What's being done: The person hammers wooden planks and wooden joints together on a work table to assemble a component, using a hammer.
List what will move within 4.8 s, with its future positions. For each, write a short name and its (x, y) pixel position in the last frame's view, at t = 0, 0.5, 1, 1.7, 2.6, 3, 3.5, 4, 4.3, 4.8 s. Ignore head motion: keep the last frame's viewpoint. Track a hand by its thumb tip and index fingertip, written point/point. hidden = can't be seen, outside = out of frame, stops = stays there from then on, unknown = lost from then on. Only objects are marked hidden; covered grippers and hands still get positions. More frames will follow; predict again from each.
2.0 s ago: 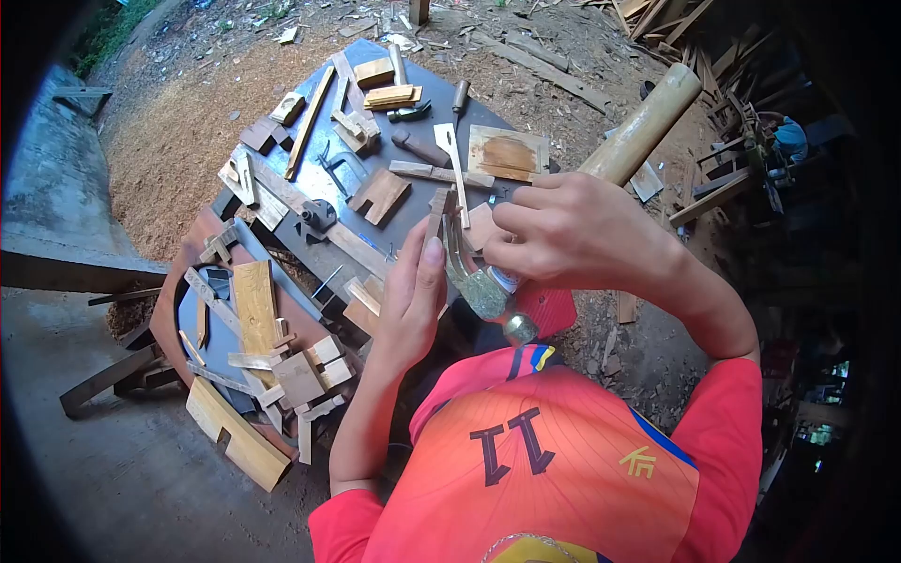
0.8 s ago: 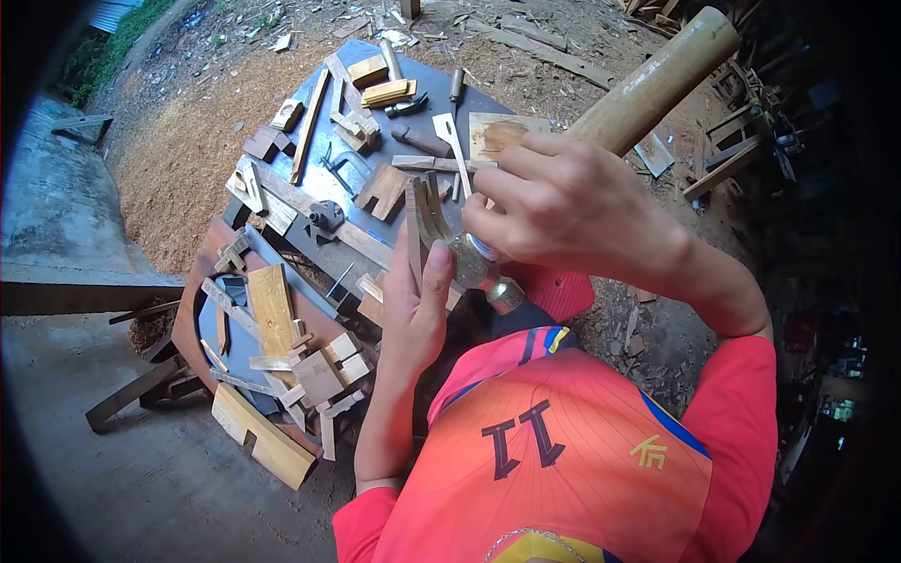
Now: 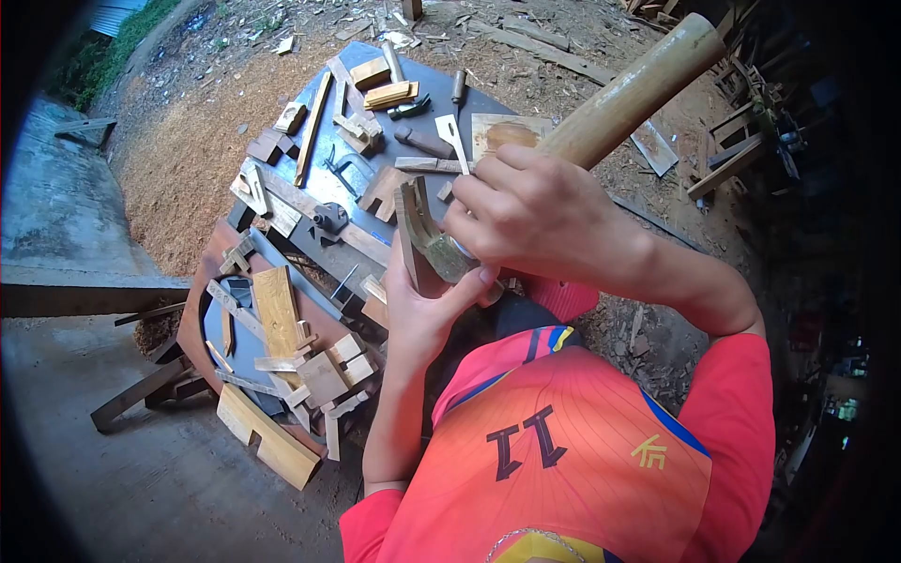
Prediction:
claw hammer with long wooden handle: (552, 162) (540, 169) (538, 187) (525, 225) (443, 195) (470, 185) (451, 168) stops
short brown wooden strip: (408, 239) (402, 240) (400, 245) (393, 260) (399, 258) (377, 227) (383, 198) hidden hidden hidden
short pale wooden strip with nails: (339, 99) (339, 99) (339, 99) (339, 99) (339, 99) (339, 99) (339, 99) (339, 99) (335, 96) (317, 72)
left hand: (492, 268)/(447, 224) (473, 262)/(436, 223) (456, 264)/(426, 229) (454, 277)/(411, 245) (399, 259)/(415, 263) (361, 223)/(381, 216) (372, 196)/(382, 190) (362, 205)/(379, 200) (372, 216)/(382, 212) (362, 197)/(364, 198)
right hand: (490, 221)/(496, 215) (476, 224)/(481, 219) (462, 238)/(471, 233) (458, 252)/(456, 245) (420, 207)/(417, 199) (435, 199)/(426, 189) (394, 194)/(397, 204) (342, 41)/(353, 39) (348, 99)/(333, 103) (317, 79)/(321, 70)

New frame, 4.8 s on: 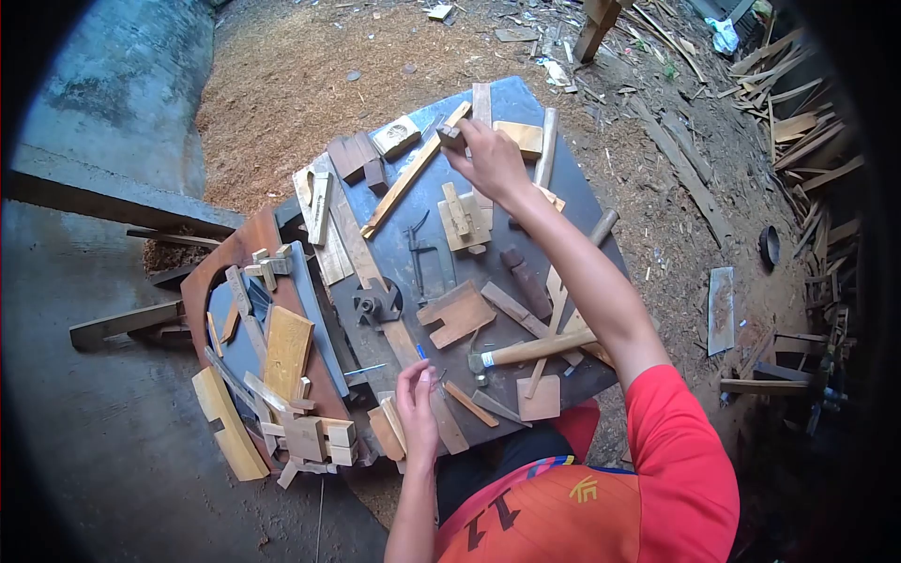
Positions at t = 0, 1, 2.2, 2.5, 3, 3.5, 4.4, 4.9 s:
claw hammer with long wooden handle: (532, 349) (541, 358) outside outside outside outside (471, 560) (508, 549)
short pale wooden strip with nails: (453, 139) (363, 457) (368, 517) (371, 515) (374, 524) (368, 541) (370, 546) (386, 550)
left hand: (422, 373)/(426, 360) (337, 445)/(386, 446) (344, 528)/(363, 490) (352, 530)/(373, 492) (341, 532)/(385, 511) (335, 546)/(388, 522) outside/(374, 530) (369, 562)/(399, 554)
right hand: (448, 151)/(461, 138) (520, 375)/(517, 361) outside outside outside outside outside outside

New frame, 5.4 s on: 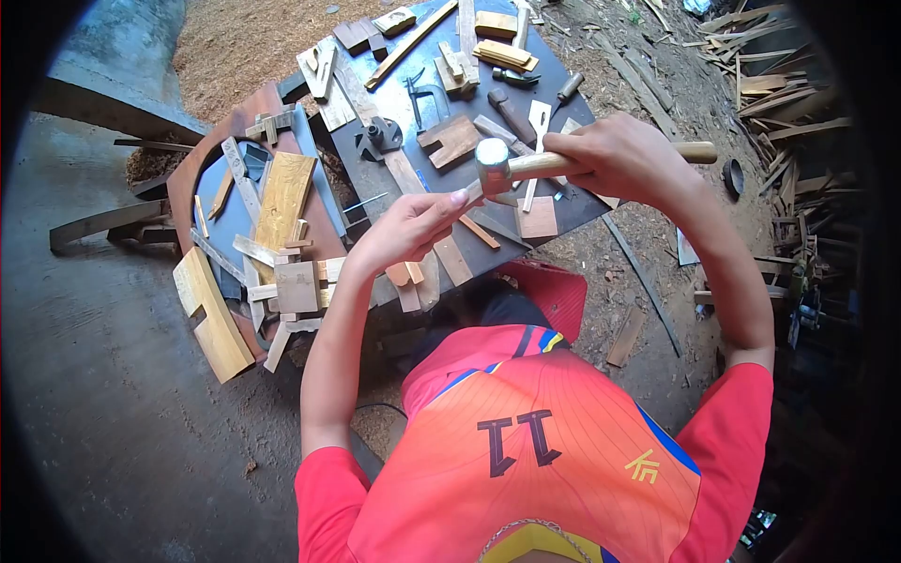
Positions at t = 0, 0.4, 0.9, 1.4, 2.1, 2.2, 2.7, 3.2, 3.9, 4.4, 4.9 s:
claw hammer with long wooden handle: (580, 162) (574, 127) (584, 135) (568, 176) (551, 225) (549, 231) (588, 275) (571, 344) (518, 402) (453, 362) (423, 347)
short pale wooden strip with nails: (453, 204) (475, 176) (470, 162) (493, 160) (484, 180) (483, 183) (488, 209) (488, 265) (413, 404) (411, 355) (404, 342)
left hand: (459, 192)/(453, 234) (491, 163)/(485, 183) (471, 150)/(482, 167) (483, 142)/(499, 153) (485, 196)/(475, 178) (479, 199)/(470, 183) (482, 220)/(485, 216) (485, 285)/(471, 270) (421, 415)/(406, 409) (413, 362)/(405, 358) (404, 350)/(399, 344)
right hand: (571, 173)/(560, 152) (560, 139)/(557, 129) (564, 138)/(563, 124) (556, 159)/(553, 179) (538, 220)/(553, 206) (536, 228)/(552, 212) (577, 258)/(581, 253) (565, 327)/(567, 323) (503, 401)/(502, 388) (445, 358)/(447, 352) (417, 347)/(417, 338)

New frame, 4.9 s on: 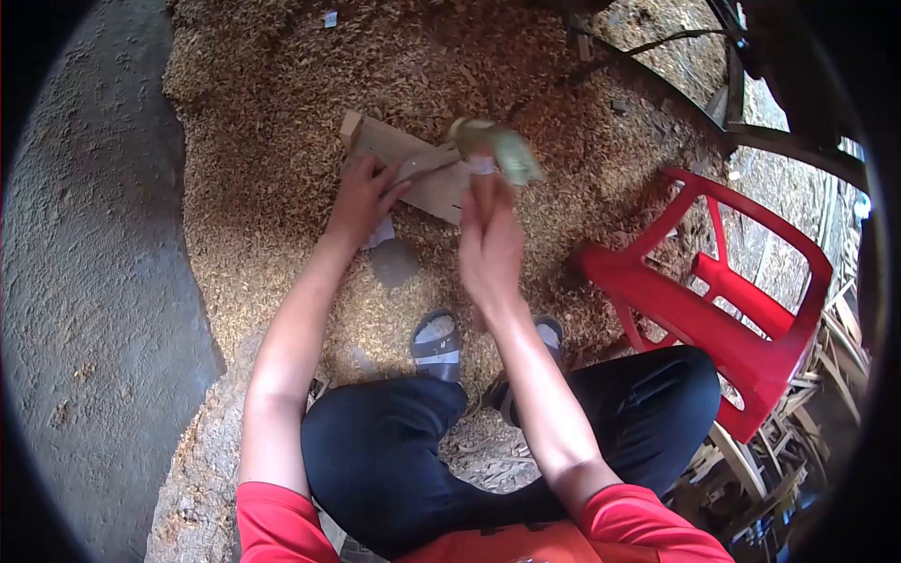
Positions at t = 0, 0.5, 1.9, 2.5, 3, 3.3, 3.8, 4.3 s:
claw hammer with long wooden handle: (486, 214) (484, 201) (528, 176) (483, 223) (464, 246) (464, 241) (479, 199) (500, 169)
short pale wooden strip with nails: (420, 165) (416, 168) (428, 156) (434, 154) (425, 137) (414, 149) (423, 139) (433, 132)
left hand: (403, 185)/(400, 162) (403, 188)/(400, 164) (409, 174)/(403, 153) (409, 177)/(401, 151) (411, 163)/(398, 158) (410, 174)/(394, 150) (407, 161)/(396, 142) (419, 149)/(410, 128)
right hand: (468, 197)/(485, 175) (460, 194)/(483, 167) (501, 163)/(528, 134) (486, 182)/(478, 189) (463, 211)/(466, 213) (460, 211)/(465, 206) (469, 172)/(483, 156) (490, 146)/(502, 125)

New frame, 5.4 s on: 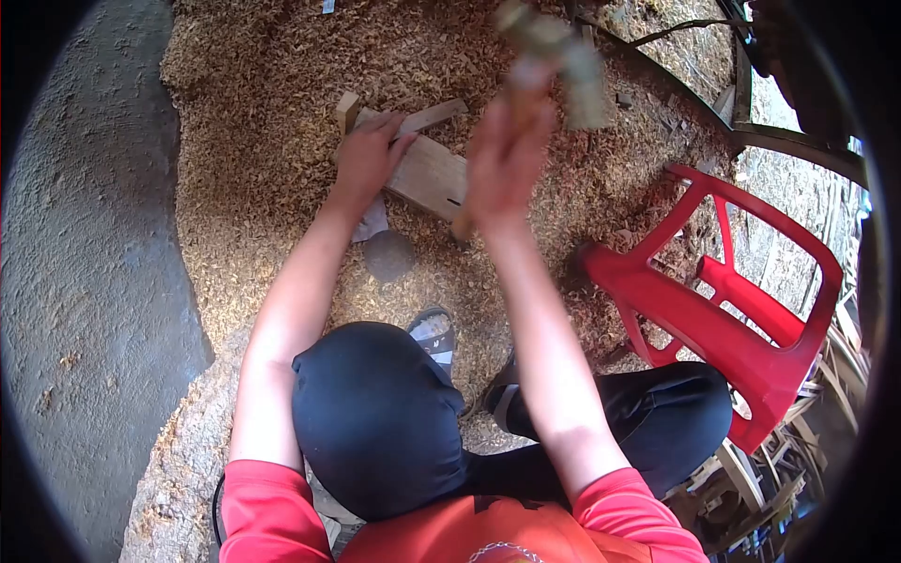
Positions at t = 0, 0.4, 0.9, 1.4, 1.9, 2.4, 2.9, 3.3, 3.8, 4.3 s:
claw hammer with long wooden handle: (510, 127) (510, 119) (528, 174) hidden hidden hidden hidden hidden hidden hidden
right hand: (487, 107)/(503, 93) (485, 96)/(490, 98) (547, 125)/(519, 135) unknown

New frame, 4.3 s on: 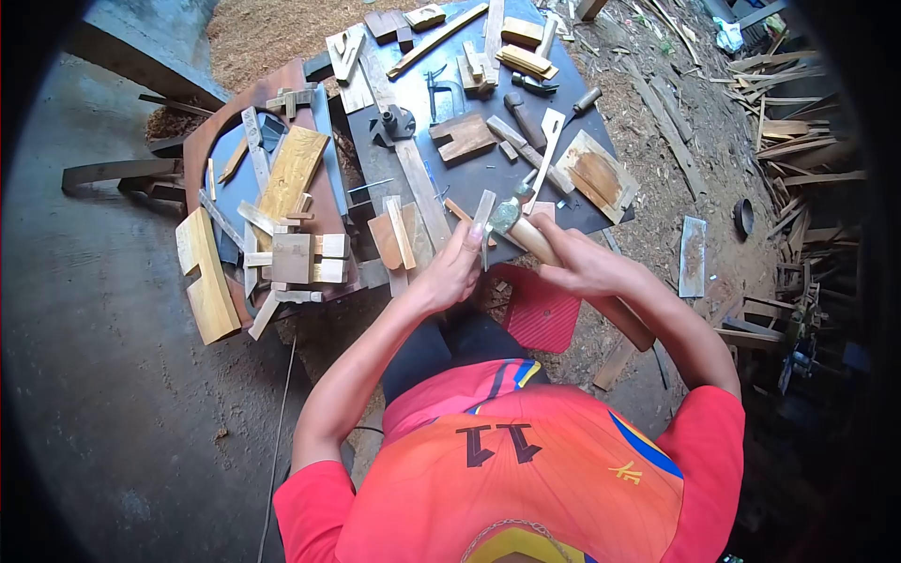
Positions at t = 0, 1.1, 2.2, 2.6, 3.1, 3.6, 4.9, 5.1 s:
claw hammer with long wooden handle: (563, 267) (574, 203) (562, 210) (558, 235) (540, 230) (526, 230) (545, 187) (573, 194)
short pale wooden strip with nails: (481, 222) (506, 133) (490, 135) (480, 189) (466, 198) (447, 200) (516, 129) (523, 126)
left hand: (477, 226)/(479, 250) (494, 136)/(489, 140) (498, 113)/(511, 137) (487, 156)/(497, 182) (471, 155)/(482, 179) (451, 154)/(467, 176) (484, 161)/(471, 162) (506, 127)/(496, 126)
right hand: (542, 268)/(531, 223) (529, 187)/(532, 183) (506, 212)/(526, 210) (508, 243)/(529, 242) (488, 239)/(511, 226) (472, 242)/(495, 225) (513, 176)/(530, 172) (526, 179)/(543, 174)

